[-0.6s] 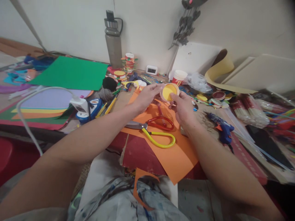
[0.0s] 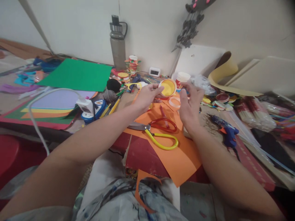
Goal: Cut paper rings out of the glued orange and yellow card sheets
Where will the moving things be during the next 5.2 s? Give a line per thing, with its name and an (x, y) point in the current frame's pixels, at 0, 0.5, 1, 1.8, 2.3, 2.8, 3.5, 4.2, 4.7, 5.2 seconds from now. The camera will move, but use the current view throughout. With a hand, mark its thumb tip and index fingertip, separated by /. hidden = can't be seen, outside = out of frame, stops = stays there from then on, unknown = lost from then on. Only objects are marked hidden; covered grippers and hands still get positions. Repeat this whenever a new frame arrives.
yellow card disc with paper cup rim: (167, 88) (166, 87) (171, 92) (172, 93) (170, 93) (168, 94) (167, 92) (157, 95) (135, 92) (135, 100)
left hand: (169, 83)/(163, 88) (167, 81)/(163, 88) (169, 83)/(167, 92) (160, 76)/(159, 88) (167, 78)/(167, 89) (172, 86)/(165, 94) (161, 75)/(163, 89) (160, 92)/(160, 89) (136, 91)/(137, 86) (142, 91)/(140, 89)
right hand: (180, 90)/(179, 85) (168, 97)/(169, 88) (165, 102)/(176, 86) (167, 99)/(179, 88) (165, 103)/(174, 87) (161, 102)/(173, 86) (164, 100)/(173, 89) (163, 105)/(170, 88) (159, 108)/(159, 106) (179, 92)/(179, 95)

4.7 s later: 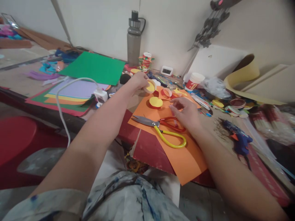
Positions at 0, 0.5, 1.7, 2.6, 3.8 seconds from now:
yellow card disc with paper cup rim: (149, 87) (149, 94) (149, 94) (149, 94) hidden
scissors with red and yellow handles: (159, 126) (159, 126) (159, 125) (228, 77) hidden
orange card piece with glued cup rim: hidden hidden (167, 77) hidden (180, 68)
left hand: (147, 87)/(149, 83) (152, 88)/(151, 86) (159, 80)/(156, 80) unknown
right hand: (169, 106)/(169, 104) (192, 92)/(192, 95) (169, 135)/(162, 123) (196, 94)/(213, 73) unknown

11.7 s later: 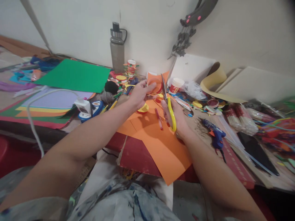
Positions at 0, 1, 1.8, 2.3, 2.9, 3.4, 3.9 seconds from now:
left hand: (160, 82)/(154, 83) (162, 88)/(155, 86) (163, 88)/(155, 86) (162, 88)/(155, 86) (160, 88)/(154, 85) (159, 89)/(156, 85) (157, 89)/(154, 85)

